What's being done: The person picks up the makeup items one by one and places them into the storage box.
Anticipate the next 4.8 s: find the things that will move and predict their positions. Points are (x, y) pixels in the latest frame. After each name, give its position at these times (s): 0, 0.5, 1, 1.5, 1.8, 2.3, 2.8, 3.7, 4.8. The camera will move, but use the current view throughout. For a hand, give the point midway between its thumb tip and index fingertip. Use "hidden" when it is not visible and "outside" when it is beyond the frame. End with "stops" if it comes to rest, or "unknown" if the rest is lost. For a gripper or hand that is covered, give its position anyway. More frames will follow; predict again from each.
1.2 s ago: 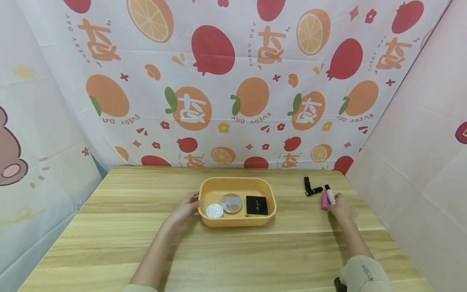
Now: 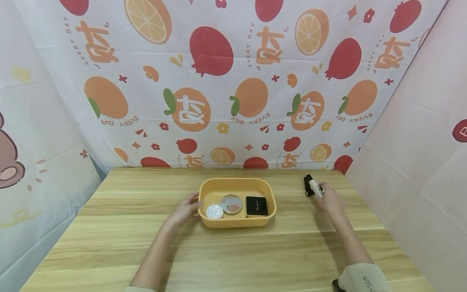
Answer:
white cosmetic tube with black cap: (314, 187) (306, 187) (299, 184) (292, 183) (288, 184) (280, 185) (274, 185) (261, 186) (249, 186)
right hand: (307, 192) (299, 191) (294, 190) (287, 188) (283, 188) (277, 189) (270, 189) (256, 190) (243, 188)

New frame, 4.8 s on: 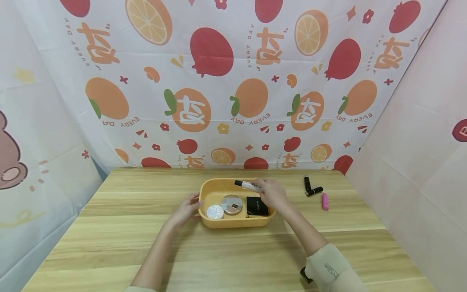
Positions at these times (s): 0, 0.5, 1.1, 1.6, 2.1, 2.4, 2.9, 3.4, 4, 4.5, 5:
white cosmetic tube with black cap: (249, 186) (244, 189) (243, 187) (242, 187) (240, 193) stops
right hand: (243, 188) (238, 190) (238, 189) (236, 189) (237, 186) (239, 184) (241, 184) (243, 183) (252, 182) (256, 181) (262, 182)

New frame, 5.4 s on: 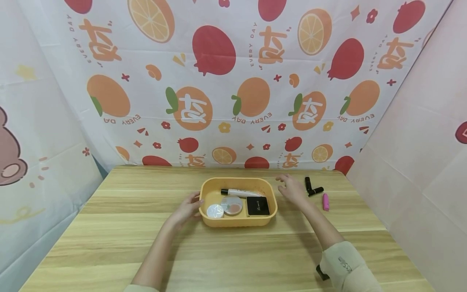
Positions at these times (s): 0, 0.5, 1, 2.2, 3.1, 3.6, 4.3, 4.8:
right hand: (265, 183) (268, 185) (271, 186) (286, 188) (293, 183) (296, 187) (302, 191) (305, 189)

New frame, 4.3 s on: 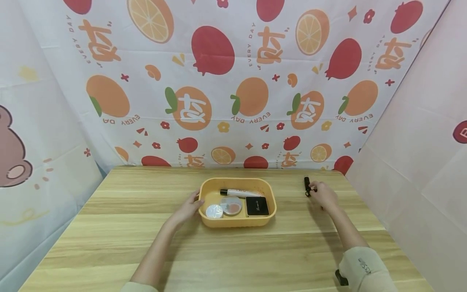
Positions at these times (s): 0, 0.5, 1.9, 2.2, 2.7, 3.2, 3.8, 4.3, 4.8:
pink lipstick: (323, 201) (323, 201) (323, 201) (323, 201) (323, 196) (323, 195) (322, 195) (321, 195) (316, 193)
right hand: (299, 190) (302, 188) (311, 192) (312, 192) (313, 194) (313, 197) (311, 196) (310, 194) (303, 191)

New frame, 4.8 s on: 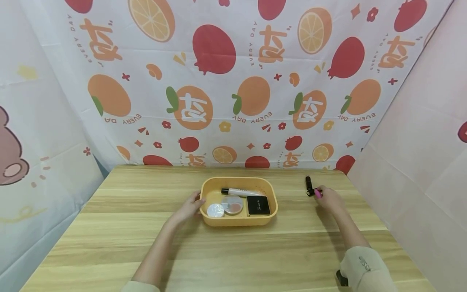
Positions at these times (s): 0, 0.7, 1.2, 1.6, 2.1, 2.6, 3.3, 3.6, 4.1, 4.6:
pink lipstick: (318, 195) (312, 192) (307, 190) (305, 190) (301, 190) (295, 190) (289, 190) (285, 191) (280, 192) (277, 195)
right hand: (305, 192) (298, 193) (294, 191) (293, 191) (288, 191) (282, 192) (276, 191) (273, 191) (267, 193) (264, 196)

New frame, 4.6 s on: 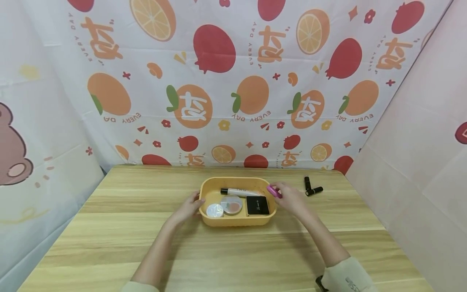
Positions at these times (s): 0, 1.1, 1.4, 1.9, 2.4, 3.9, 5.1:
pink lipstick: (274, 192) (258, 195) (255, 195) (250, 196) (247, 195) (239, 188) (237, 188)
right hand: (261, 193) (245, 195) (242, 196) (237, 198) (233, 196) (226, 190) (224, 191)

